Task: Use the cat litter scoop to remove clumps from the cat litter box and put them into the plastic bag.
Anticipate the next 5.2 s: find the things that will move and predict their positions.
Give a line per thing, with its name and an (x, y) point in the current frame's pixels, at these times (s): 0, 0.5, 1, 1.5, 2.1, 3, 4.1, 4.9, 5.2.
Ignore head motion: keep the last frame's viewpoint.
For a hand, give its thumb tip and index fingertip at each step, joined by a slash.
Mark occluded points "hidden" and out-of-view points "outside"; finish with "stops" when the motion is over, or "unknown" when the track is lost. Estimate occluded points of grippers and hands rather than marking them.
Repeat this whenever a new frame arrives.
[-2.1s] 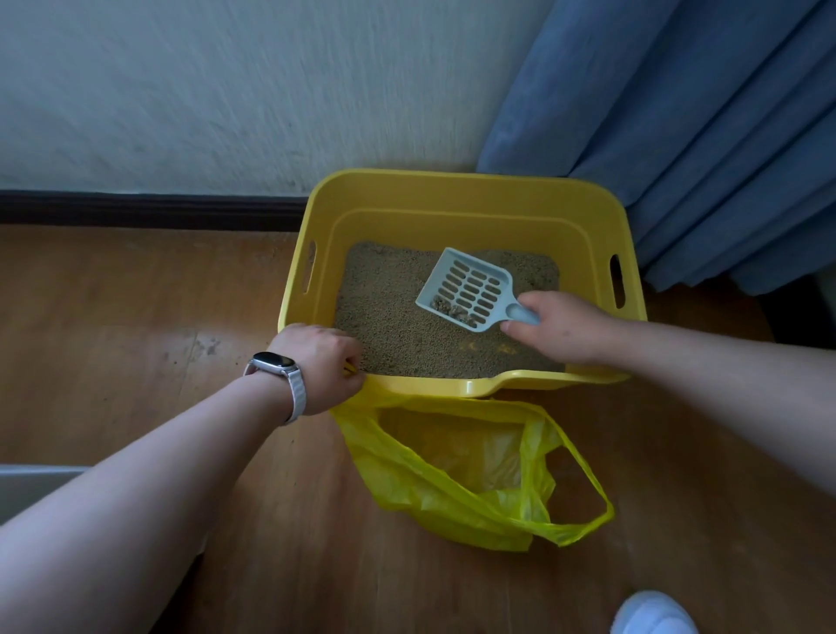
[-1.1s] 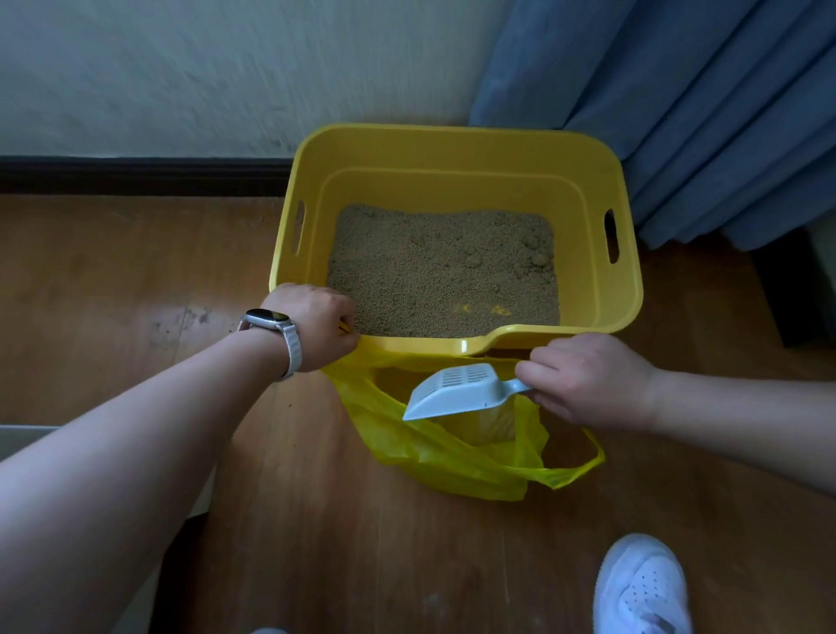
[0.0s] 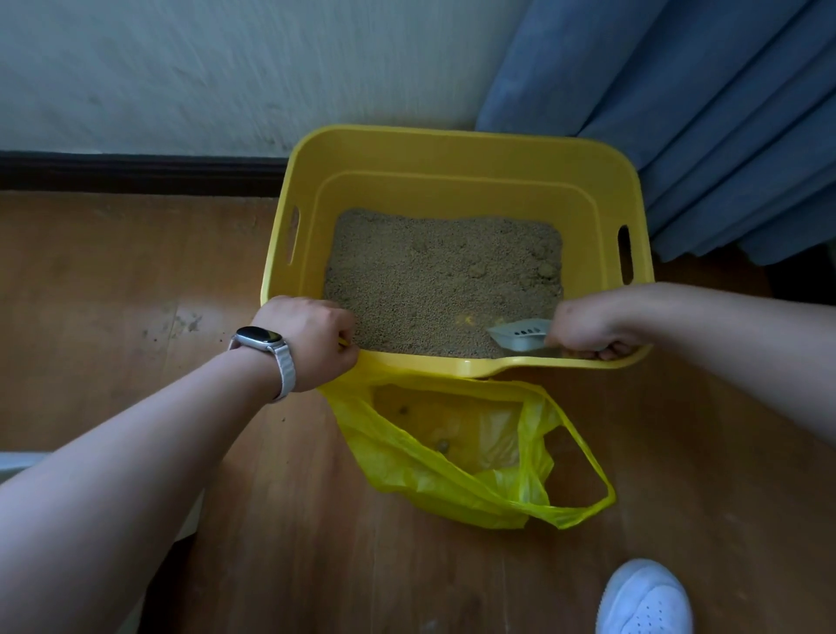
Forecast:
light blue litter scoop: (525, 336) (531, 314) (534, 283) (537, 271) (524, 253) (468, 236) (444, 299) (448, 388) (441, 353)
right hand: (559, 337)/(569, 358) (571, 325)/(564, 339) (553, 309)/(543, 317) (529, 304)/(530, 322) (531, 296)/(536, 310) (501, 276)/(519, 275) (493, 322)/(511, 312) (537, 388)/(533, 390) (493, 368)/(508, 356)

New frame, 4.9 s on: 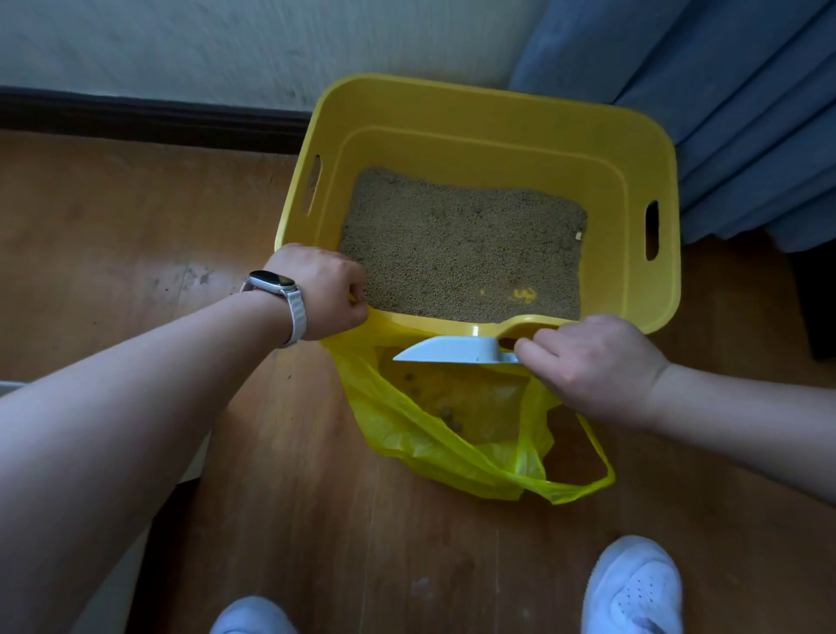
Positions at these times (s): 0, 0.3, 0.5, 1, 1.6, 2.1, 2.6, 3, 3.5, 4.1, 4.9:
light blue litter scoop: (457, 350) (454, 313) (492, 236) (540, 285) (506, 253) (477, 228) (454, 208) (428, 196) (405, 194) (434, 184) (501, 161)
yellow plastic bag: (455, 421) (456, 416) (456, 415) (456, 413) (459, 410) (451, 402) (448, 397) (447, 396) (448, 398) (446, 409) (454, 417)
right hand: (547, 355)/(543, 357) (506, 329)/(521, 319) (524, 252)/(545, 261) (565, 287)/(579, 295) (524, 259)/(539, 264) (493, 234)/(507, 241) (469, 210)/(479, 213) (443, 195)/(449, 191) (421, 199)/(426, 198) (470, 201)/(472, 197) (542, 191)/(539, 185)

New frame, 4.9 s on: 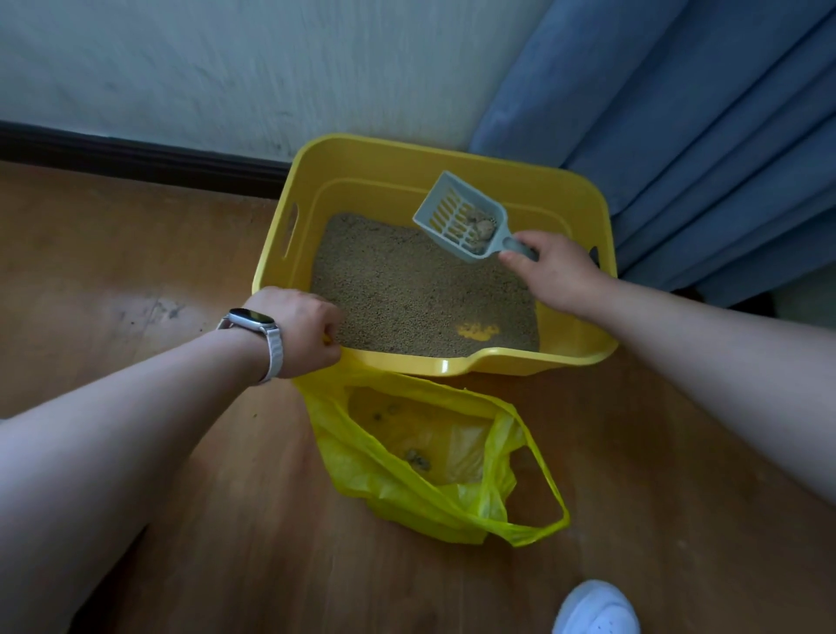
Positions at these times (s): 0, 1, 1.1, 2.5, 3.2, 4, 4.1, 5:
light blue litter scoop: (468, 220) (446, 316) (441, 347) (464, 266) (476, 324) (391, 284) (386, 282) (376, 278)
yellow plastic bag: (421, 457) (417, 456) (419, 456) (420, 459) (424, 449) (415, 438) stops
right hand: (503, 247)/(501, 242) (498, 339)/(501, 322) (499, 375)/(500, 351) (493, 285)/(502, 283) (498, 327)/(509, 326) (401, 288)/(415, 290) (391, 287)/(407, 290) (377, 284)/(388, 303)

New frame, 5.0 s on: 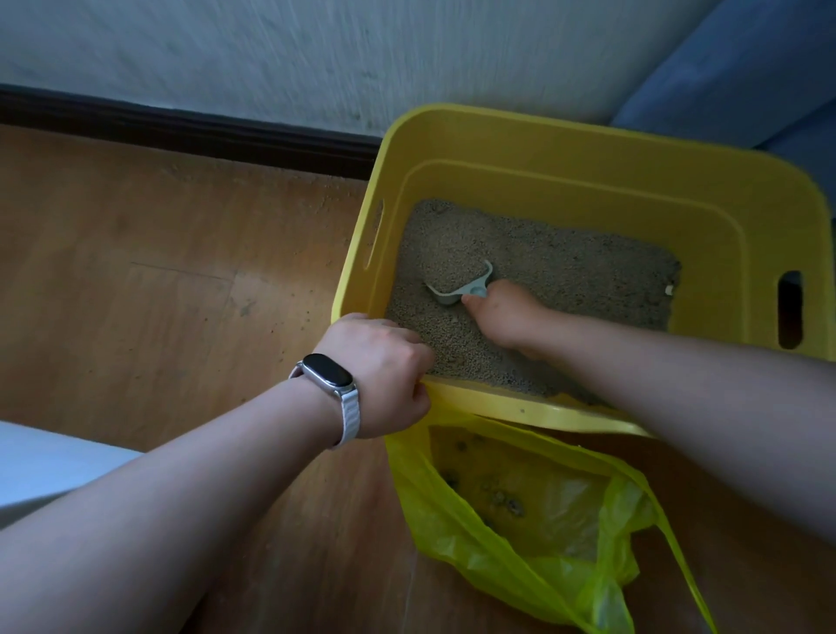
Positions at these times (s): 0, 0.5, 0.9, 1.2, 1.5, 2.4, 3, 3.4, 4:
light blue litter scoop: (466, 284) (483, 257) (475, 237) (478, 235) (485, 238) (454, 237) (607, 263) (678, 265) (691, 280)
right hand: (467, 292)/(480, 315) (487, 259)/(506, 266) (485, 230)/(504, 227) (491, 231)/(506, 225) (497, 238)/(513, 235) (491, 255)/(503, 260) (666, 298)/(673, 284) (728, 319)/(742, 327) (747, 340)/(760, 344)

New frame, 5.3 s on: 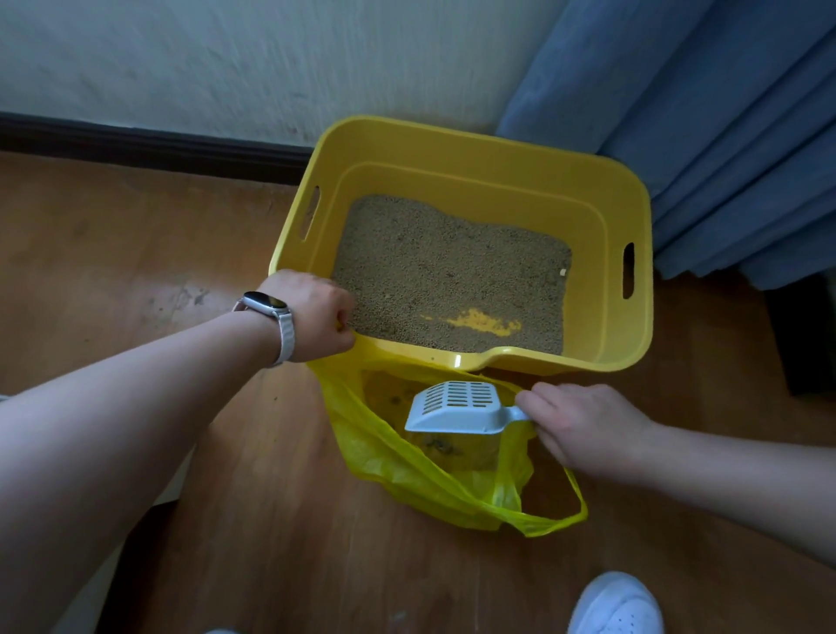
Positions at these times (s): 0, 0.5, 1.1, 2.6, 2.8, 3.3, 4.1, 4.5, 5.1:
light blue litter scoop: (462, 408) (484, 247) (529, 315) (514, 241) (519, 240) (481, 241) (446, 400) (456, 308) (520, 317)
right hand: (536, 424)/(527, 407) (509, 290)/(516, 296) (546, 330)/(548, 331) (517, 292)/(525, 299) (521, 293)/(531, 299) (510, 308)/(540, 314) (547, 438)/(518, 412) (490, 376)/(498, 365) (549, 323)/(558, 322)

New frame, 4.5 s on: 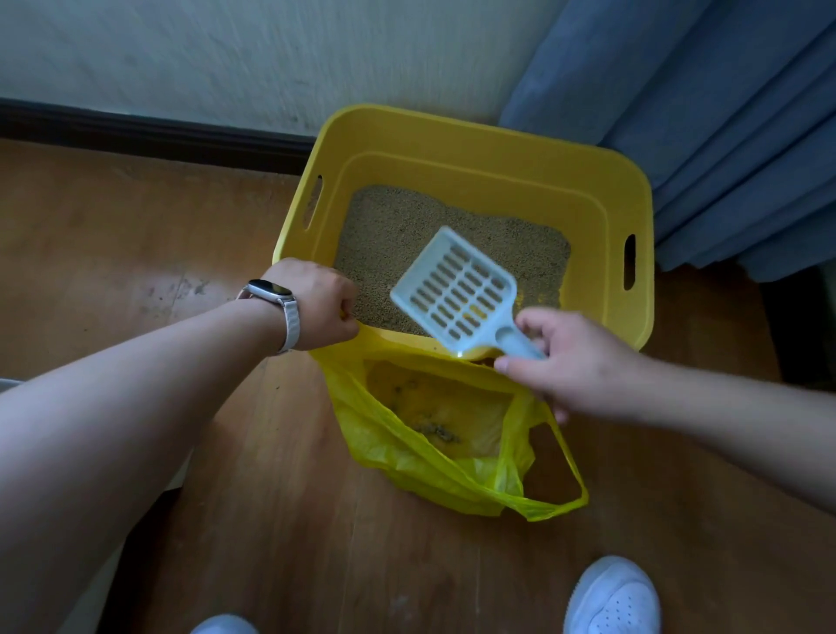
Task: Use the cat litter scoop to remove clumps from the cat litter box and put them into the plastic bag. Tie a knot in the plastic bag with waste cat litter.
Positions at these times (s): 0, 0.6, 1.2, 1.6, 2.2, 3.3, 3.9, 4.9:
light blue litter scoop: (461, 295) (521, 306) (516, 313) (526, 317) (526, 317) (526, 317) (526, 317) hidden
yellow plastic bag: (438, 434) (432, 429) (432, 426) (431, 424) (432, 430) (452, 384) (445, 374) (449, 370)
left hand: (352, 314)/(333, 312) (351, 312)/(335, 315) (356, 313)/(339, 313) (349, 312)/(344, 316) (317, 298)/(307, 299) (474, 297)/(488, 287) (470, 284)/(432, 275) (440, 296)/(413, 270)
right hand: (495, 363)/(502, 352) (551, 312)/(559, 312) (545, 333)/(558, 325) (551, 298)/(553, 298) (593, 508)/(572, 494) (469, 234)/(476, 270) (467, 255)/(463, 250) (435, 294)/(420, 273)

